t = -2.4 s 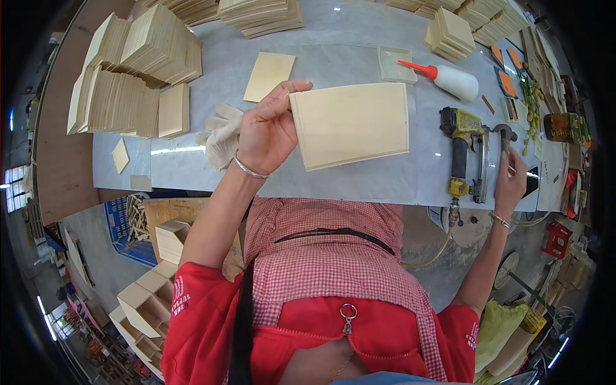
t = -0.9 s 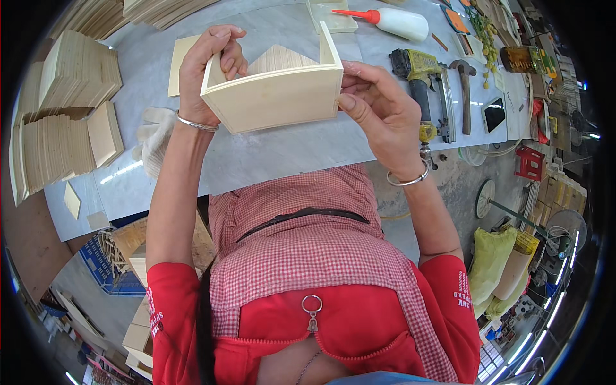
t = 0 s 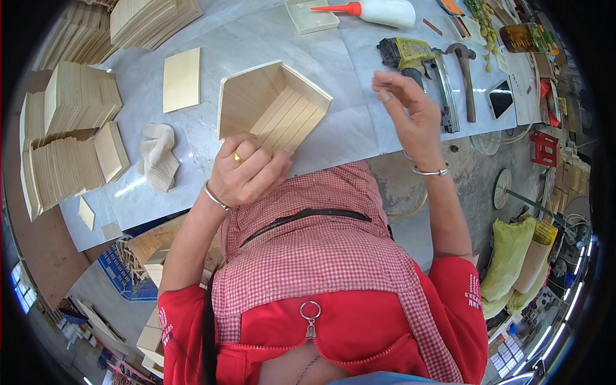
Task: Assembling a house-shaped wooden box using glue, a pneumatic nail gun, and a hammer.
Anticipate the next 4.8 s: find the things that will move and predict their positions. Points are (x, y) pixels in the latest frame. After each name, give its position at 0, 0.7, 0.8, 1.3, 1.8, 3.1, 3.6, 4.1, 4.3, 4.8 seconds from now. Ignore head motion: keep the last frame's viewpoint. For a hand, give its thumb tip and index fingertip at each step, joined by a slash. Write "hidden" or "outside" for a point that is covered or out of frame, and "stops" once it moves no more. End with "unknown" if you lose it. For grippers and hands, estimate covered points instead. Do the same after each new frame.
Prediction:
open house-shaped wooden box: (272, 108) (280, 121) (279, 123) (276, 125) (276, 124) (259, 105) (259, 95) (253, 97) (262, 97) (263, 85)
claw hammer: (466, 77) (470, 66) (471, 74) (319, 136) (305, 115) (467, 81) (462, 79) (455, 77) (451, 75) hidden
white glue bottle with red nozzle: (381, 13) (381, 13) (381, 13) (381, 13) (381, 13) (381, 13) (381, 13) (378, 15) outside (315, 51)
left hand: (283, 159)/(285, 150) (230, 137)/(227, 127) (230, 137)/(227, 128) (237, 141)/(233, 135) (231, 142)/(231, 135) (216, 82)/(223, 83) (209, 113)/(195, 77) (248, 142)/(211, 83) (247, 139)/(215, 80) (255, 135)/(221, 70)
right hand: (383, 94)/(379, 76) (464, 87)/(467, 95) (455, 106)/(454, 113) (332, 168)/(345, 160) (324, 156)/(342, 156) (469, 101)/(478, 105) (449, 45)/(456, 38) (388, 37)/(386, 6) (431, 3)/outside (350, 35)/(352, 3)

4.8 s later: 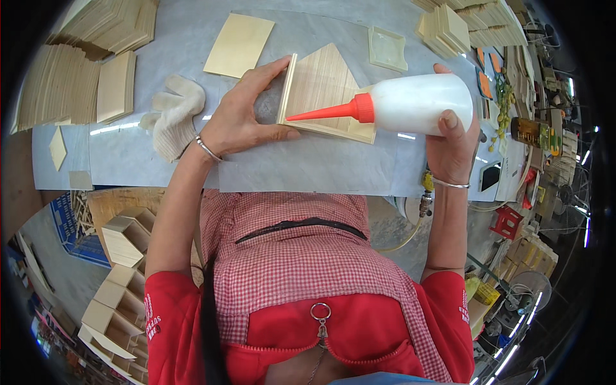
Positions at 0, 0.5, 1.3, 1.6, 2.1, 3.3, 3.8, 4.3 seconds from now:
white glue bottle with red nozzle: (414, 105) (413, 115) (416, 100) (419, 81) (423, 60) (437, 135) (461, 155) (467, 162)
right hand: (447, 111)/(439, 70) (436, 138)/(455, 74) (435, 126)/(460, 65) (438, 103)/(467, 51) (443, 77)/(469, 37) (455, 158)/(479, 98) (476, 176)/(497, 130) (480, 180)/(502, 138)

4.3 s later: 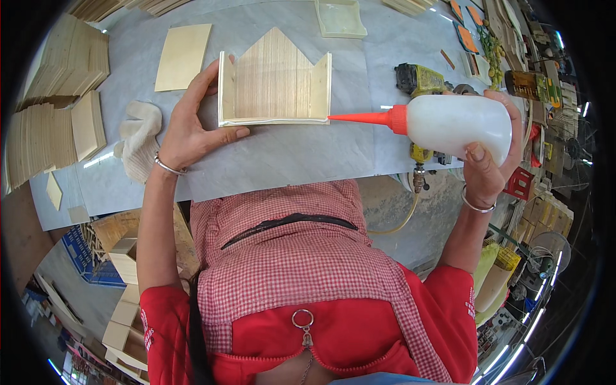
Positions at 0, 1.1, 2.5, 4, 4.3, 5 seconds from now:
open house-shaped wooden box: (275, 85) (273, 80) (276, 123) stops
white glue bottle with red nozzle: (450, 125) (448, 61) (403, 37) stops
right hand: (470, 145)/(492, 91) (476, 56)/(474, 33) (411, 31)/(420, 15) (338, 91)/(341, 69) (332, 92)/(335, 71) (315, 140)/(316, 116)

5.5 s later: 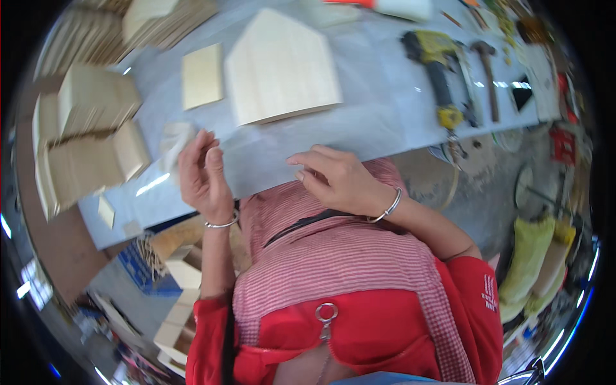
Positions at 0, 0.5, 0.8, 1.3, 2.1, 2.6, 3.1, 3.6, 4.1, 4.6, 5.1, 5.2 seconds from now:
open house-shaped wooden box: (292, 115) (292, 115) (292, 115) (292, 110) (290, 98) stops
pentagonal wooden panel: (282, 69) (282, 69) (282, 69) (281, 66) (279, 52) (278, 52) (279, 52) (279, 51) (276, 54) stops
left hand: (208, 151)/(198, 134) (170, 183)/(161, 169) (230, 141)/(213, 124) (244, 119)/(234, 105) (244, 110)/(235, 93) (246, 108)/(236, 93) (245, 107)/(239, 95) (247, 106)/(238, 92) (243, 104)/(235, 94) (237, 108)/(231, 94) (236, 108)/(235, 96) (237, 107)/(236, 96)
right hand: (300, 173)/(290, 159) (212, 173)/(197, 160) (332, 147)/(334, 140) (347, 102)/(354, 99) (346, 88)/(350, 83) (347, 85)/(352, 81) (346, 84)/(347, 77) (346, 85)/(350, 79) (343, 84)/(348, 79) (340, 90)/(347, 85) stops

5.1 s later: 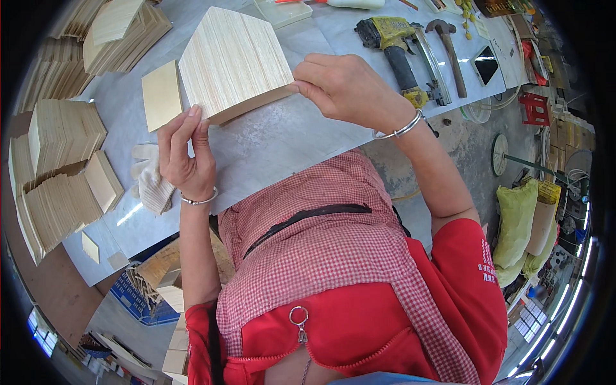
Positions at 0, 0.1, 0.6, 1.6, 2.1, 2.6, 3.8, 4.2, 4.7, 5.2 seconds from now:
open house-shaped wooden box: (250, 105) (250, 105) (250, 105) (255, 103) (254, 104) (254, 104) (235, 111) (224, 117) (199, 93) (195, 91)
pentagonal wooden panel: (233, 63) (232, 63) (232, 61) (235, 57) (233, 58) (233, 58) (228, 59) (219, 58) (214, 53) (211, 54)
yellow pneumatic nail gun: (398, 53) (398, 53) (398, 53) (386, 70) (374, 67) (371, 66) (307, 76) (280, 79) (249, 86) (259, 78)
left hand: (199, 122)/(197, 110) (200, 121)/(198, 110) (203, 118)/(199, 109) (212, 114)/(205, 106) (214, 114)/(206, 107) (215, 114)/(206, 107) (219, 113)/(208, 104) (210, 120)/(205, 103) (207, 129)/(206, 103) (201, 124)/(200, 100)
right hand: (298, 88)/(310, 83) (298, 88)/(311, 84) (355, 66)/(362, 51) (376, 123)/(391, 123) (364, 123)/(382, 122) (362, 121)/(377, 120) (308, 141)/(338, 140) (283, 152)/(299, 125) (254, 157)/(273, 130) (270, 161)/(284, 124)

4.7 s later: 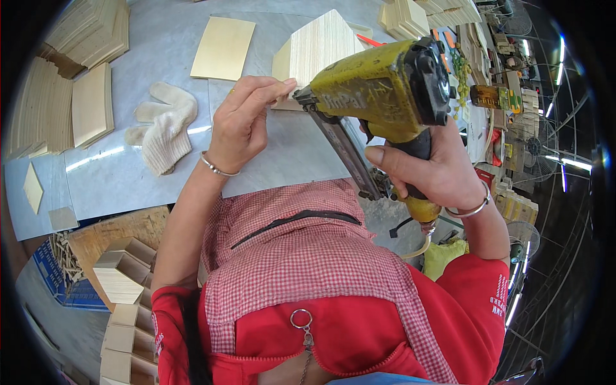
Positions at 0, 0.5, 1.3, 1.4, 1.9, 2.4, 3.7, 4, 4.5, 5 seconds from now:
open house-shaped wooden box: (282, 69) (283, 66) (311, 127) (312, 128) (313, 128) (314, 128) (292, 126) (298, 126) (315, 129) (303, 94)
pentagonal wooden panel: (322, 48) (323, 47) (312, 81) (309, 82) (310, 81) (310, 80) (304, 74) (304, 73) (313, 82) (311, 89)
yellow pneumatic nail gun: (383, 104) (390, 103) (428, 113) (427, 124) (418, 151) (413, 151) (384, 137) (392, 137) (425, 117) (415, 110)
left hand: (260, 106)/(291, 84) (262, 98)/(288, 77) (291, 122)/(296, 105) (290, 121)/(295, 107) unknown
right hand: (375, 156)/(372, 141) (384, 164)/(383, 141) (416, 136)/(418, 143) (417, 151)/(418, 150) (407, 187)/(403, 180) (402, 188)/(399, 181) (382, 191)/(377, 173) (390, 187)/(386, 172) (416, 129)/(428, 124) (402, 121)/(419, 110)

